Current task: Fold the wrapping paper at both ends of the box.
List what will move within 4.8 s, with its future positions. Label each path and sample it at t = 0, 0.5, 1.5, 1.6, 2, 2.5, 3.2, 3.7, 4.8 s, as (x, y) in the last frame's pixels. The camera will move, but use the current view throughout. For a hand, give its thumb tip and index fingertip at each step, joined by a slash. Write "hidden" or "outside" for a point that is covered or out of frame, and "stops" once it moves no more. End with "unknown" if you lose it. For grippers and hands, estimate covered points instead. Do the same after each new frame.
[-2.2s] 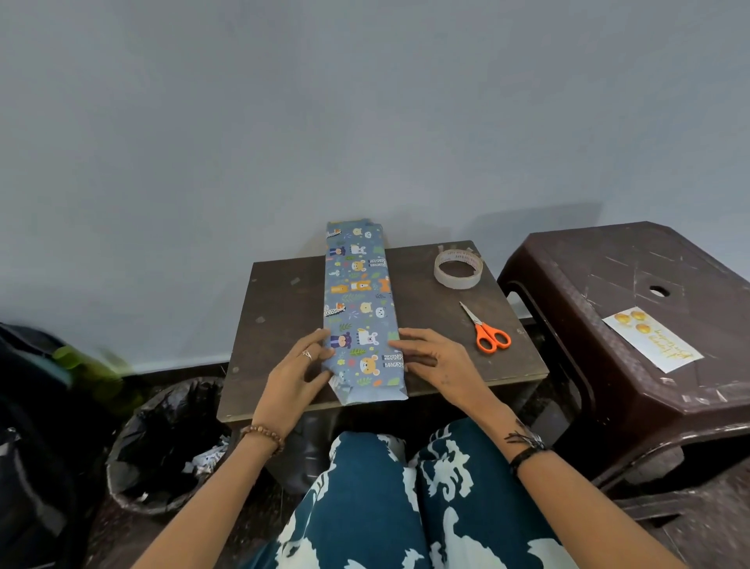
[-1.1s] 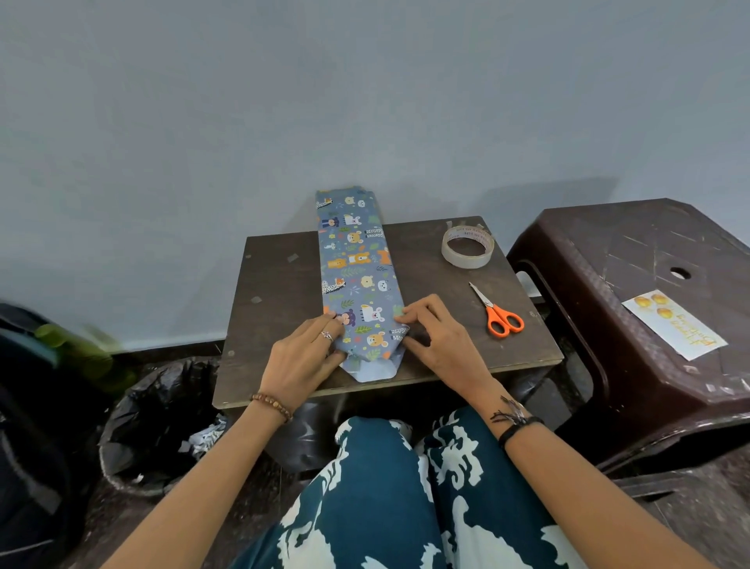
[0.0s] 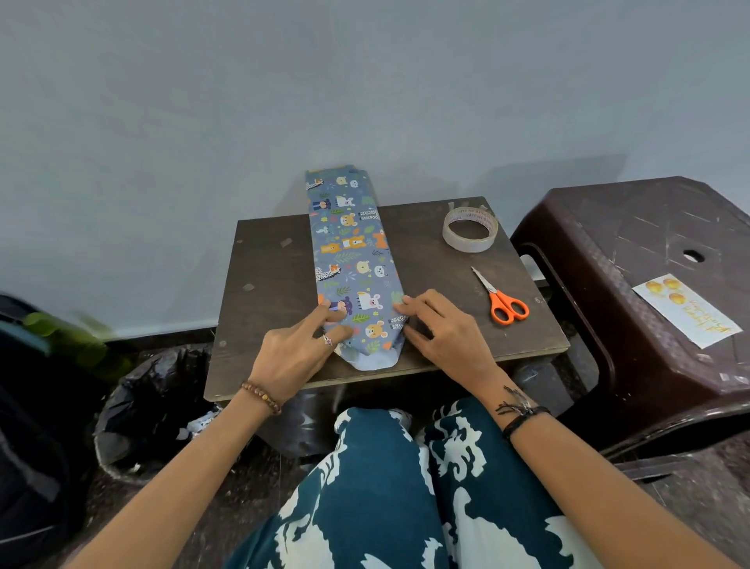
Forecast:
left hand: (338, 330)/(351, 327) (330, 345)/(357, 328) (340, 331)/(348, 333) (340, 330)/(348, 333) (354, 357)/(347, 333) (355, 340)/(350, 336) (351, 330)/(341, 336) (355, 326)/(342, 331) (361, 330)/(349, 310)
right hand: (406, 318)/(402, 302) (415, 319)/(395, 316) (407, 326)/(395, 325) (408, 324)/(399, 327) (405, 329)/(398, 325) (417, 329)/(398, 324) (395, 319)/(403, 320) (398, 313)/(405, 313) (392, 316)/(391, 290)

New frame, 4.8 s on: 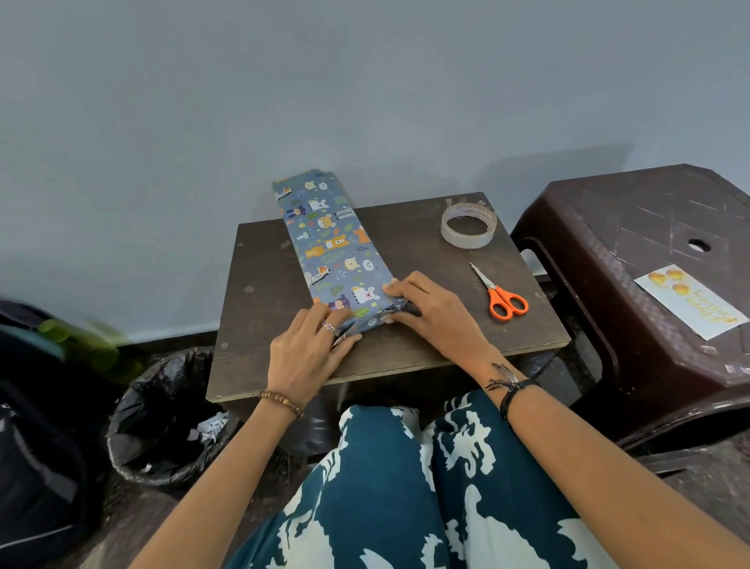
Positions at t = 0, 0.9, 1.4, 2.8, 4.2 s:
left hand: (358, 329)/(346, 310) (339, 335)/(351, 320) (347, 333)/(353, 321) (345, 340)/(351, 319) (335, 330)/(343, 313)
right hand: (390, 315)/(388, 290) (409, 308)/(388, 285) (381, 343)/(385, 290) (351, 336)/(365, 329) (402, 314)/(395, 285)

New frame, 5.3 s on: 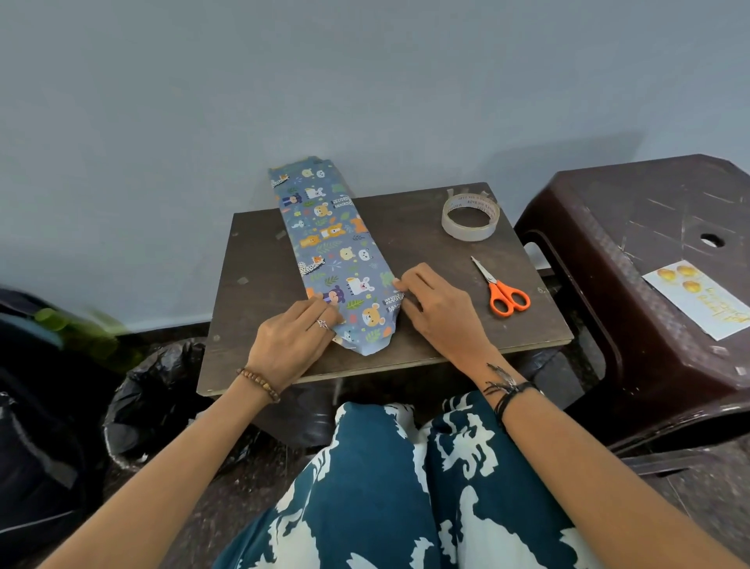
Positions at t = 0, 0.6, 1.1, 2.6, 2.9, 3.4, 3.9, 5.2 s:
left hand: (335, 311)/(337, 315) (336, 315)/(338, 299) (337, 311)/(348, 296) (332, 325)/(348, 299) (334, 319)/(344, 299) (328, 310)/(352, 312) (345, 325)/(344, 314) (355, 329)/(351, 326)
right hand: (401, 292)/(401, 289) (398, 300)/(393, 278) (387, 314)/(387, 270) (417, 303)/(403, 269) (393, 304)/(389, 279) (398, 302)/(389, 285) (394, 301)/(395, 306) (408, 336)/(387, 304)

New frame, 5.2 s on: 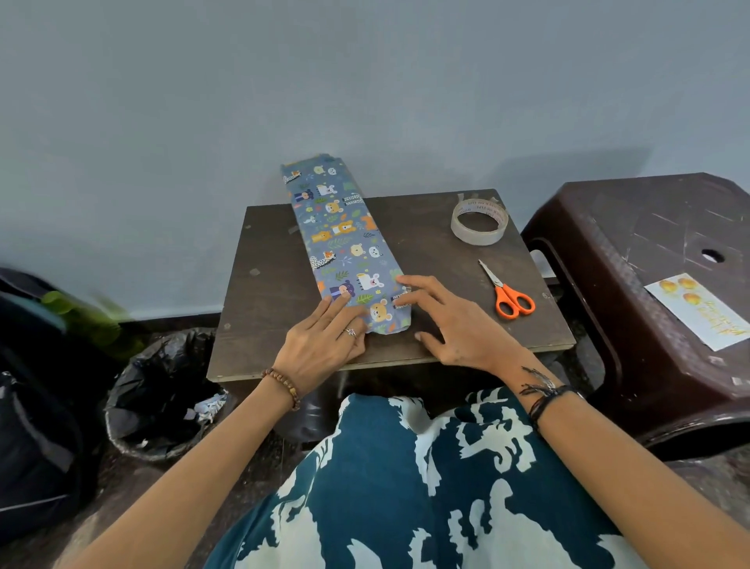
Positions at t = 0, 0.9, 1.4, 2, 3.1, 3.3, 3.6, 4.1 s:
left hand: (366, 323)/(362, 320) (364, 324)/(357, 322) (372, 327)/(362, 322) (366, 322)/(359, 323) (364, 318)/(364, 332) (374, 336)/(366, 329) (362, 336)/(353, 332) (355, 338)/(350, 337)
right hand: (416, 333)/(397, 300) (402, 317)/(401, 313) (402, 321)/(403, 314) (392, 320)/(397, 323) (394, 330)/(402, 311) (393, 333)/(402, 317) (396, 335)/(399, 315) (396, 333)/(393, 311)

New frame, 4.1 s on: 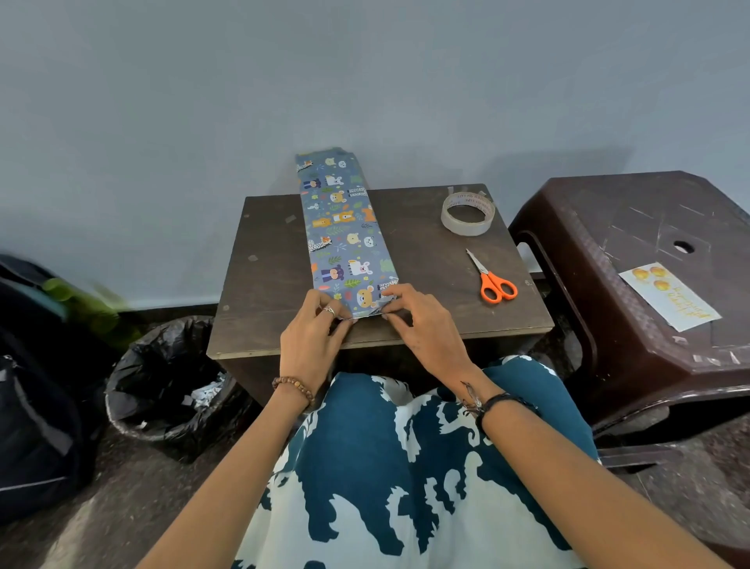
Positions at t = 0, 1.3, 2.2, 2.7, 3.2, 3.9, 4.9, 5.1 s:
box wrapped in blue cartoon paper: (346, 229) (348, 223) (355, 215) (354, 223) (355, 226) (355, 218) stops
left hand: (348, 320)/(343, 318) (351, 306)/(343, 307) (365, 285)/(358, 284) (366, 286)/(364, 293) (366, 300)/(365, 304) (361, 290)/(358, 285) (363, 278)/(360, 282) (367, 284)/(363, 285)
right hand: (386, 314)/(384, 294) (386, 302)/(389, 288) (396, 283)/(393, 273) (391, 287)/(387, 290) (385, 297)/(384, 300) (386, 291)/(391, 279) (395, 279)/(390, 276) (393, 275)/(390, 281)

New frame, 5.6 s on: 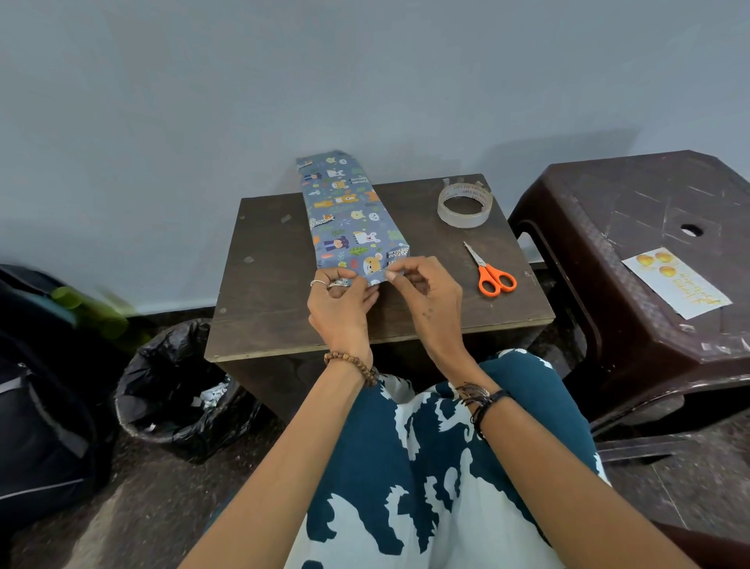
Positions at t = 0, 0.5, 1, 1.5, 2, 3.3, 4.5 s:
left hand: (363, 278)/(353, 274) (355, 273)/(348, 269) (358, 272)/(350, 253) (357, 262)/(354, 265) (345, 253)/(348, 256) (352, 260)/(350, 233) (390, 273)/(393, 239)
right hand: (391, 272)/(390, 265) (387, 270)/(385, 267) (396, 265)/(397, 264) (392, 261)/(393, 259) (382, 260)/(390, 214) (388, 259)/(390, 229) (390, 279)/(395, 262)

